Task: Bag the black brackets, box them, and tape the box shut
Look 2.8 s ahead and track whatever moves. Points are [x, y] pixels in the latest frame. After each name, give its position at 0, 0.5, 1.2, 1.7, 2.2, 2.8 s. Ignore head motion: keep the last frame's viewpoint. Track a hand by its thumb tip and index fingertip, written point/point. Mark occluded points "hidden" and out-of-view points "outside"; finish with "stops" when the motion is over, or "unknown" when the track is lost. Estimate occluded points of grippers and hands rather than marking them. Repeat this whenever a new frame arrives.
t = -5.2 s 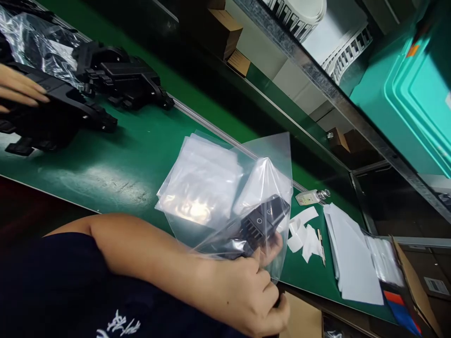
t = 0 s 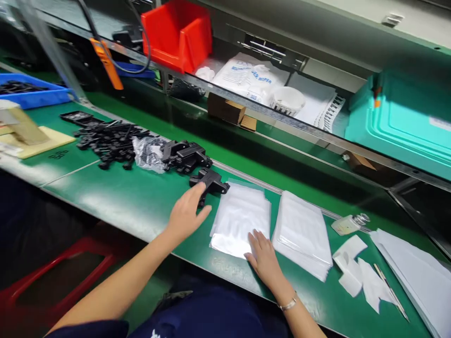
stack of black brackets: [209, 184] [224, 186] stops
long white backing strip: [349, 250] [349, 250] [349, 250] [352, 252] [376, 269] [292, 237]
curled white backing strip: [351, 277] [351, 277] [355, 276] [370, 290] [407, 255] [293, 213]
right hand: [249, 250]/[250, 233] [288, 301]/[284, 278] [363, 287]/[354, 284] [383, 294]/[375, 303] [433, 276]/[409, 275] [310, 223]/[295, 228]

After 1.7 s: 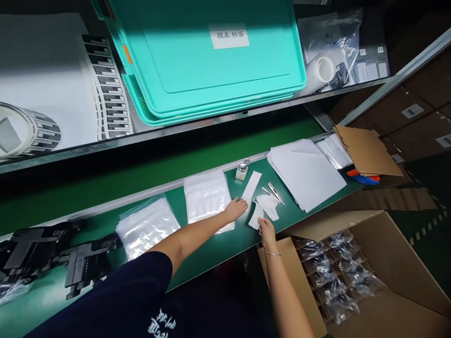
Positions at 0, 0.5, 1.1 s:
long white backing strip: [250, 191] [235, 226] [123, 312]
curled white backing strip: [256, 216] [250, 203] [133, 271]
left hand: [243, 209]/[249, 209] [231, 205]/[232, 197] [80, 301]/[92, 290]
right hand: [259, 217]/[259, 223] [253, 220]/[250, 219] [127, 295]/[138, 285]

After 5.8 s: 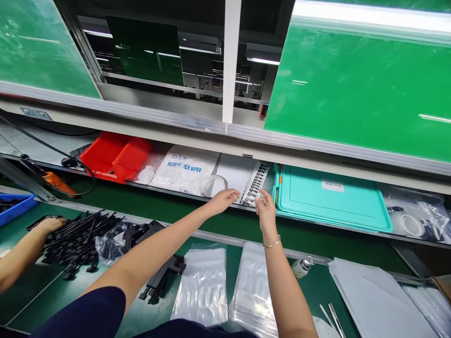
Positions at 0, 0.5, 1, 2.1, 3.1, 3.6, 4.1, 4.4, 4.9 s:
strip of barcode labels: [257, 184] [260, 209] [263, 217] [262, 218] [269, 221] [243, 241] [222, 271] [221, 284] [224, 295]
left hand: [236, 196]/[240, 195] [261, 177]/[269, 179] unknown
right hand: [257, 199]/[259, 192] [268, 227]/[270, 215] [270, 239]/[271, 223] [262, 198]/[262, 204] [277, 202]/[275, 207] [241, 253]/[233, 254] [250, 255]/[249, 243] [246, 258]/[240, 268] [256, 237]/[253, 247]

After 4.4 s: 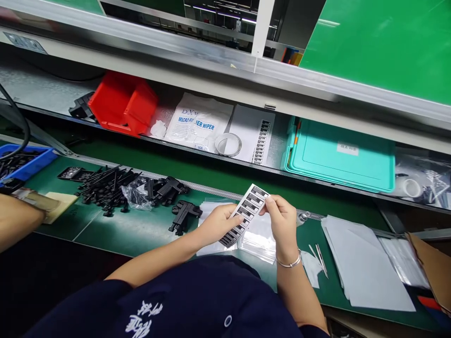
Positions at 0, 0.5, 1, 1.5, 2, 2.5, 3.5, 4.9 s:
strip of barcode labels: [244, 215] [248, 218] [260, 207] [282, 221] [264, 227] [263, 220] [260, 208] [284, 247]
left hand: [246, 217]/[246, 220] [246, 229]/[242, 238] [243, 231]/[240, 242] [242, 224]/[252, 218] [261, 229]/[250, 234] [254, 229]/[247, 233] [248, 230]/[242, 238] [245, 311]/[243, 312]
right hand: [266, 198]/[260, 205] [276, 183]/[272, 191] [281, 171]/[279, 180] [292, 181]/[292, 189] [287, 183]/[270, 190] [287, 182]/[283, 189] [284, 197]/[272, 201] outside

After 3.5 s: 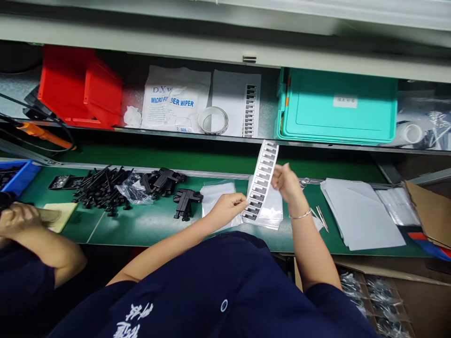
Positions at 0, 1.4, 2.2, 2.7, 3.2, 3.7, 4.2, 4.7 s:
strip of barcode labels: [261, 181] [286, 211] stops
cardboard box with dividers: [373, 300] [378, 329] [396, 333] [406, 329] [398, 325] [409, 337] outside outside
left hand: [249, 202]/[244, 210] [258, 269]/[256, 270] [386, 275]/[373, 270] [384, 272]/[374, 265] [388, 275]/[374, 264] [388, 277]/[372, 266] [385, 276]/[374, 268] [397, 284]/[372, 266]
right hand: [280, 164]/[269, 171] [296, 337]/[295, 336] outside [321, 286]/[329, 281] [328, 295]/[336, 296] [336, 332]/[343, 335] outside outside

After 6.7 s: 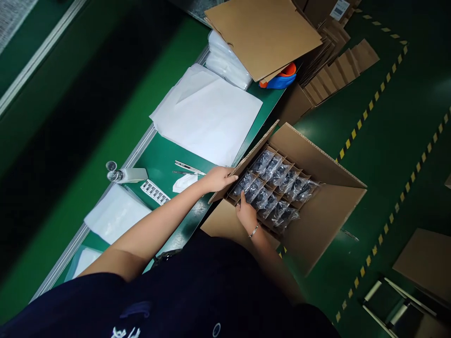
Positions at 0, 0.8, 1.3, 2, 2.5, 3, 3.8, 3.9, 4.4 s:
cardboard box with dividers: [275, 191] [281, 200] [282, 201] [281, 201] [283, 201] [286, 201] [287, 196] [287, 195] [286, 192]
right hand: [239, 205]/[244, 191] [255, 215]/[264, 201] [250, 212]/[259, 197] [258, 217]/[267, 202] [263, 223]/[273, 212] [274, 228]/[285, 224] [292, 198]/[296, 198] [292, 199]/[295, 199] [288, 198]/[294, 193]

